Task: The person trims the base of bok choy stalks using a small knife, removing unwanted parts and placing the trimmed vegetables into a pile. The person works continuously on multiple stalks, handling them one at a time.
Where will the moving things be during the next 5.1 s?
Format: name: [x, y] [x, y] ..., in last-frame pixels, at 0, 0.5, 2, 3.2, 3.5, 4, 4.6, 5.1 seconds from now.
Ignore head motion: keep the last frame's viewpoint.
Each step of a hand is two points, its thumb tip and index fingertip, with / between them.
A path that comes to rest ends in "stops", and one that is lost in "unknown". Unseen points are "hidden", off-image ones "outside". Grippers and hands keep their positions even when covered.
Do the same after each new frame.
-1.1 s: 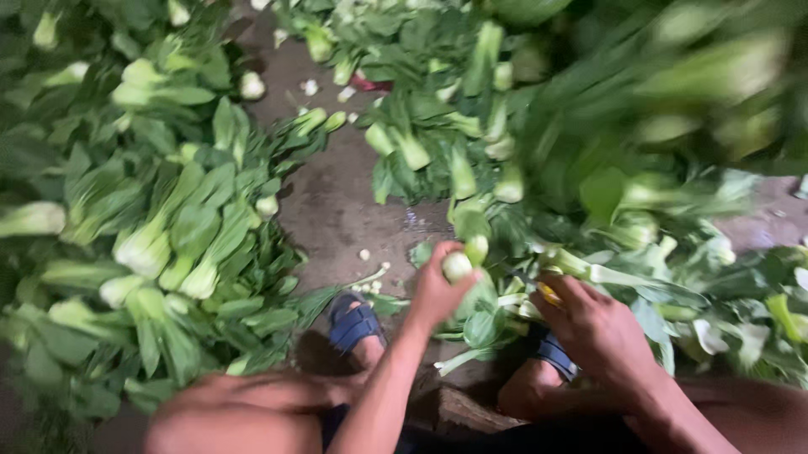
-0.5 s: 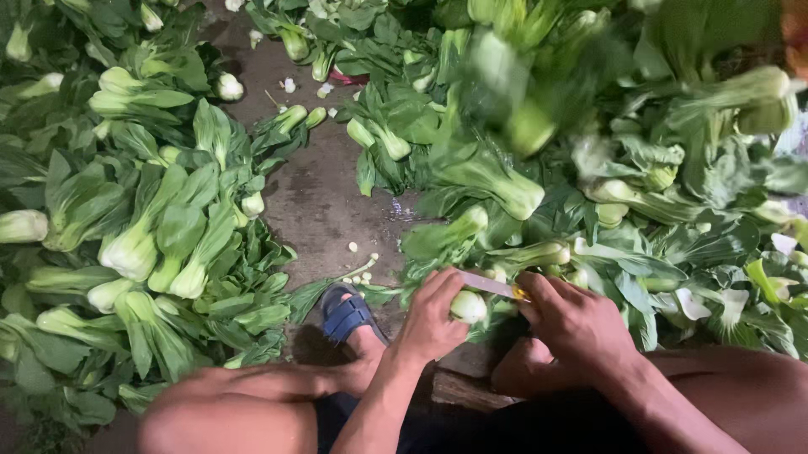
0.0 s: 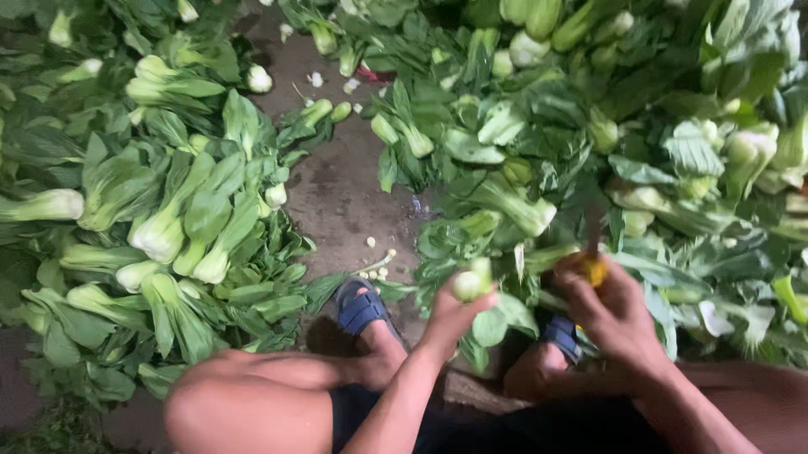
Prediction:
yellow-handled utility knife: [593, 252] [710, 229] [535, 283] [611, 238] [592, 227] [581, 233] [587, 285] [528, 291]
large white-based bok choy: [515, 207] [531, 213] [471, 265] [565, 273] [469, 267] hidden hidden hidden
pale green bok choy: [545, 260] [545, 260] [545, 260] [545, 260] [545, 260] [547, 249] [515, 290] [501, 278]
left hand: [488, 294]/[481, 270] [494, 202]/[498, 197] [478, 280]/[462, 242] [529, 344]/[503, 245] [491, 283]/[487, 271] [302, 240]/[310, 229] [501, 306]/[500, 270] [500, 302]/[491, 260]
right hand: [565, 280]/[560, 272] [656, 248]/[647, 250] [544, 339]/[532, 306] [565, 301]/[581, 239] [567, 246]/[570, 226] [558, 262]/[578, 222] [567, 323]/[561, 278] [546, 327]/[546, 284]

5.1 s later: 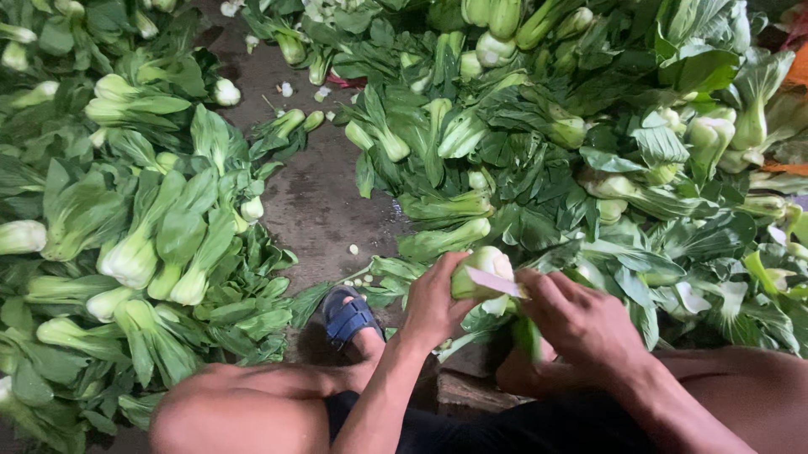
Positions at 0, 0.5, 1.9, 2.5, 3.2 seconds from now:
yellow-handled utility knife: [508, 286] [505, 226] [507, 186] [570, 244] hidden
pale green bok choy: [478, 276] [389, 250] hidden hidden hidden
round green bok choy: hidden hidden [469, 229] [459, 270] [480, 307]
left hand: [481, 299]/[469, 258] [434, 263]/[419, 248] [486, 258]/[458, 205] [481, 295]/[465, 247] [488, 339]/[478, 299]
right hand: [527, 320]/[524, 277] [507, 238]/[510, 234] [491, 241]/[492, 203] [560, 280]/[566, 249] [534, 348]/[527, 294]

